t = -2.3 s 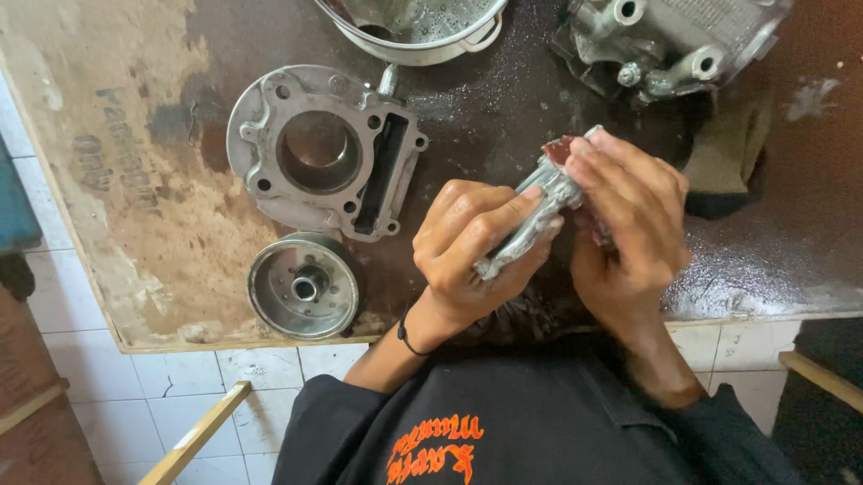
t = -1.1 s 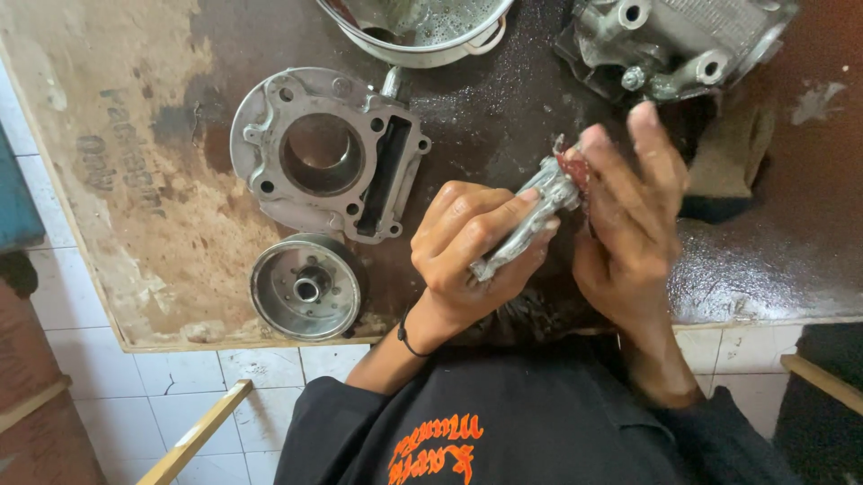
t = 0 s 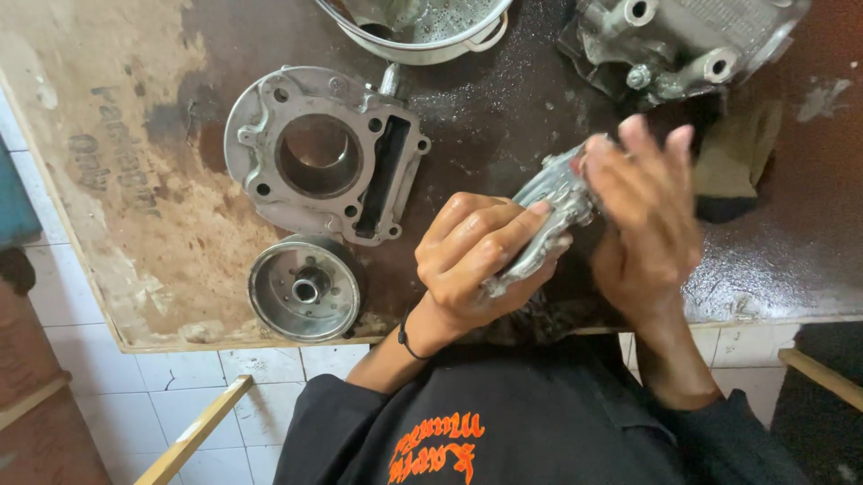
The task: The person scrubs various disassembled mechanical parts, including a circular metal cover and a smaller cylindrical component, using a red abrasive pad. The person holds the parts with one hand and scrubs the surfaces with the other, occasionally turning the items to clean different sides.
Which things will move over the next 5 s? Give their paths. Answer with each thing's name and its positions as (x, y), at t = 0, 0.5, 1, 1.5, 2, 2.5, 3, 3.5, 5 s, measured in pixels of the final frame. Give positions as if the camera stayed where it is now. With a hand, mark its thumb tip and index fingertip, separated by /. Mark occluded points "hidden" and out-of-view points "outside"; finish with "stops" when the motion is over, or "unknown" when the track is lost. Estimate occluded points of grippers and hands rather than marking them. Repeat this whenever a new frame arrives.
red abrasive pad: (580, 163) (570, 173) (614, 142) (626, 155) (631, 152) (600, 132) (584, 164) (601, 144) (601, 203)
left hand: (561, 226)/(540, 208) (554, 228)/(531, 211) (558, 230)/(537, 214) (558, 248)/(534, 229) (552, 250)/(544, 220) (518, 263)/(545, 221) (503, 253)/(511, 230) (509, 251)/(512, 232) (529, 253)/(534, 239)
right hand: (604, 180)/(590, 165) (585, 191)/(580, 170) (633, 150)/(623, 127) (629, 173)/(626, 142) (640, 175)/(631, 143) (628, 180)/(611, 125) (605, 207)/(592, 172) (615, 176)/(610, 132) (634, 219)/(610, 188)

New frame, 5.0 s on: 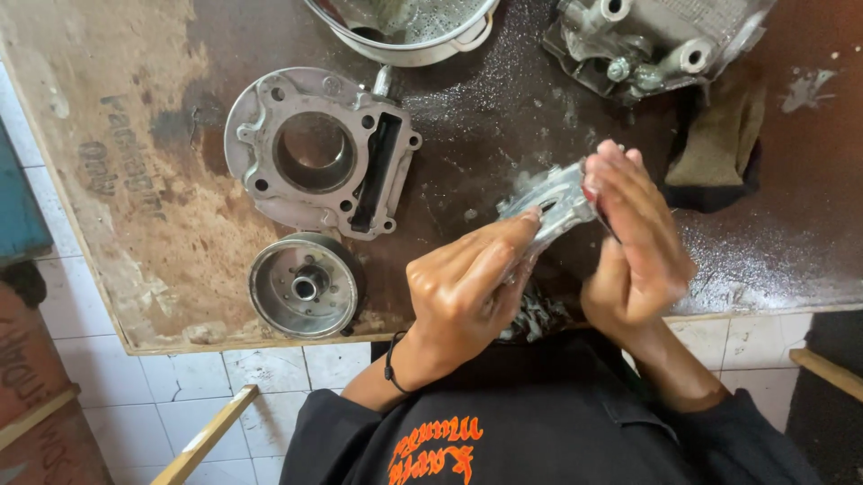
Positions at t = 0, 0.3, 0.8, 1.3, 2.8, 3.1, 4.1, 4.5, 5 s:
round gray metal engine cover: (545, 216) (543, 210) (526, 224) (540, 223) (564, 192) (551, 197) (521, 216) (516, 207) (508, 202)
red abrasive pad: (592, 197) (590, 194) (588, 190) (585, 185) (605, 149) (616, 137) (578, 219) (530, 195) (490, 177)
left hand: (522, 247)/(526, 231) (524, 238)/(516, 233) (502, 268)/(503, 229) (532, 253)/(526, 228) (564, 209)/(563, 186) (529, 216)/(520, 198) (496, 253)/(497, 250) (453, 262)/(486, 189) (482, 286)/(449, 183)
right hand: (625, 212)/(600, 181) (616, 217)/(590, 187) (553, 275)/(518, 251) (611, 233)/(598, 180) (640, 175)/(625, 139) (629, 174)/(624, 137) (606, 254)/(583, 240) (536, 241)/(526, 208) (510, 206)/(493, 191)

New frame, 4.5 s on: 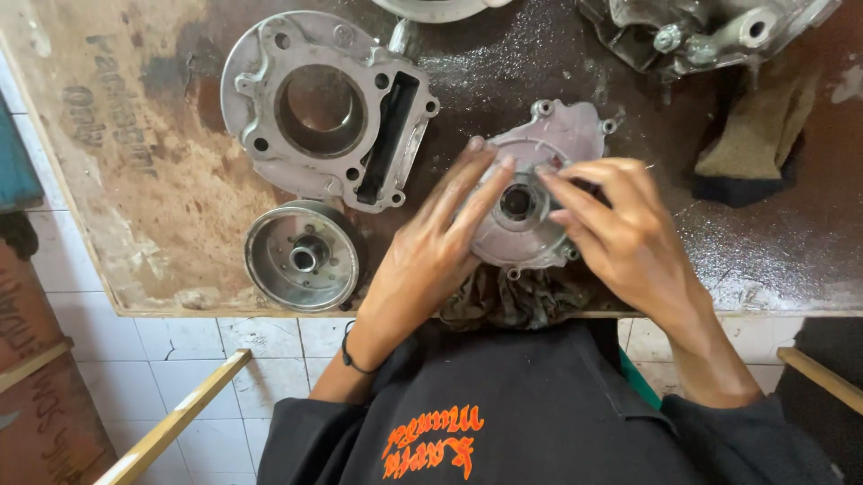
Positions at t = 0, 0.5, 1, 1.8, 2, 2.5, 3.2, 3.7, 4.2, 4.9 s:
round gray metal engine cover: (537, 182) (526, 177) (537, 144) (554, 152) (550, 156) (554, 144) (542, 149) (547, 147) (552, 146) (549, 155)
red abrasive pad: (550, 170) (506, 148) (507, 183) (485, 116) (503, 102) (473, 131) (522, 114) (495, 137) (492, 191) (589, 151)
left hand: (461, 239)/(506, 160) (491, 266)/(463, 152) (506, 248)/(452, 139) (496, 228)/(433, 152) (489, 219)/(440, 167) (483, 229)/(494, 207) (488, 233)/(503, 215) (480, 225)/(481, 212) (458, 211)/(466, 195) (475, 215)/(482, 195)
right hand: (552, 221)/(545, 184) (526, 181)/(509, 163) (538, 207)/(517, 188) (506, 141)/(499, 125) (530, 129)/(511, 117) (495, 158)/(477, 145) (550, 123)/(522, 116) (527, 161)/(509, 142) (539, 218)/(506, 214) (626, 198)/(583, 168)

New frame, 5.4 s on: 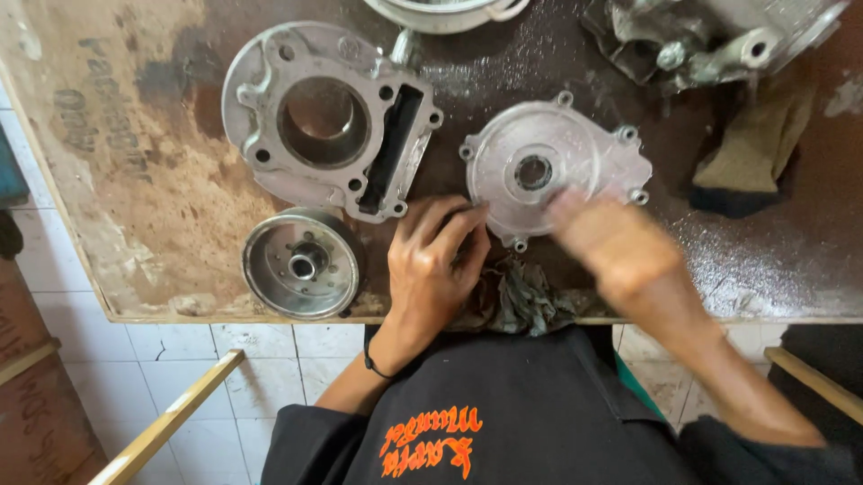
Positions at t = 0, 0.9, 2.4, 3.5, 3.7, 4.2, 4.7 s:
red abrasive pad: (560, 205) (545, 182) (485, 194) (546, 145) (573, 170) (596, 183) (580, 186)
left hand: (478, 231)/(482, 207) (481, 235)/(486, 213) (479, 232)/(473, 220) (476, 228)/(464, 217) (476, 235)/(481, 217) (477, 239)/(483, 221) (472, 237)/(475, 223)
right hand: (584, 226)/(564, 213) (578, 210)/(548, 200) (526, 225)/(496, 219) (585, 181)/(544, 167) (615, 198)/(575, 181) (639, 218)/(595, 202) (626, 210)/(584, 206)

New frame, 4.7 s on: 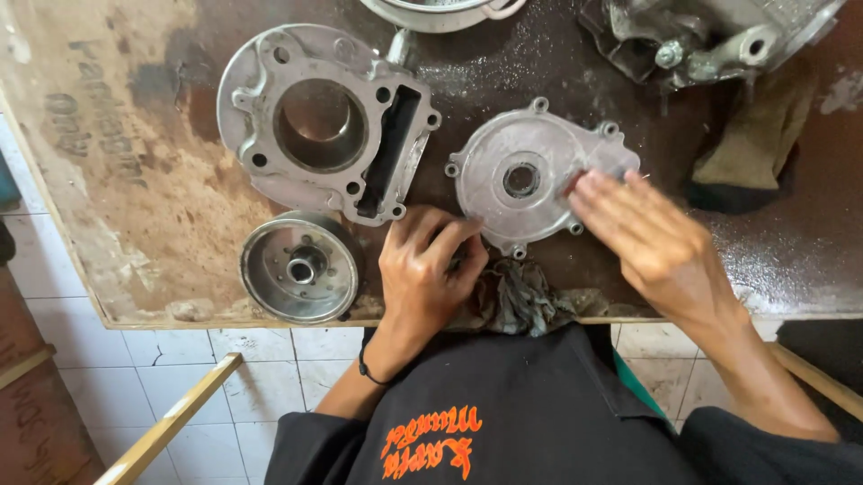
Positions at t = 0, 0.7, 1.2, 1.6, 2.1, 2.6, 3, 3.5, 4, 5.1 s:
round gray metal engine cover: (539, 175) (526, 181) (525, 186) (526, 183) (528, 183) (532, 183) (532, 171) stops
red abrasive pad: (577, 183) (619, 162) (581, 188) (580, 182) (604, 183) (577, 218) (603, 196) (573, 217) (580, 206) (565, 220)
left hand: (470, 237)/(473, 223) (524, 262)/(503, 195) (518, 256)/(509, 186) (520, 253)/(517, 191) (516, 251)/(518, 190) (510, 252)/(521, 185) (533, 238)/(518, 178) (542, 230)/(520, 182) (546, 231)/(517, 184) (543, 232)/(515, 187)
right hand: (623, 207)/(582, 203) (650, 205)/(606, 187) (619, 215)/(583, 205) (626, 206)/(582, 196) (655, 204)/(608, 189) (628, 230)/(581, 229) (629, 230)/(598, 213) (609, 235)/(584, 213) (592, 237)/(577, 216) (596, 224)/(564, 214)

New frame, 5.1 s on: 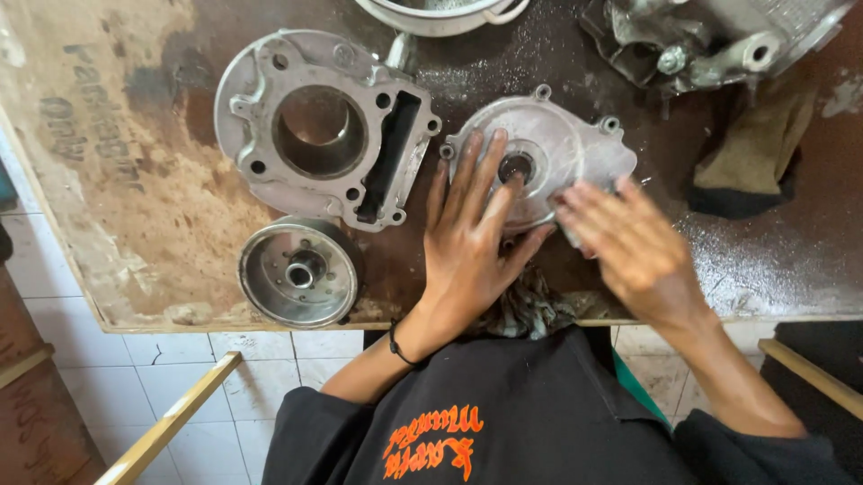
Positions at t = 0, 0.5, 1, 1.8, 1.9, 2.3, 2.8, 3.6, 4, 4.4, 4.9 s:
red abrasive pad: (566, 216) (543, 233) (552, 215) (541, 217) (537, 221) (562, 186) (564, 177) (588, 155) (577, 162) (562, 165) (557, 155)
left hand: (543, 228)/(516, 182) (524, 244)/(515, 176) (524, 251)/(522, 174) (527, 249)/(526, 174) (525, 253)/(526, 178) (534, 228)/(540, 198) (503, 212)/(514, 185) (506, 206)/(515, 180) (505, 204)/(514, 180) (505, 205)/(514, 181) (506, 204)/(497, 141)
right hand: (597, 219)/(566, 209) (576, 246)/(538, 232) (587, 225)/(555, 214) (583, 210)/(556, 206) (568, 216)/(555, 213) (608, 174)/(589, 155) (541, 214)/(561, 184) (566, 189)/(587, 165) (569, 181)/(588, 146) (575, 171)/(583, 152) (572, 159)/(563, 147)

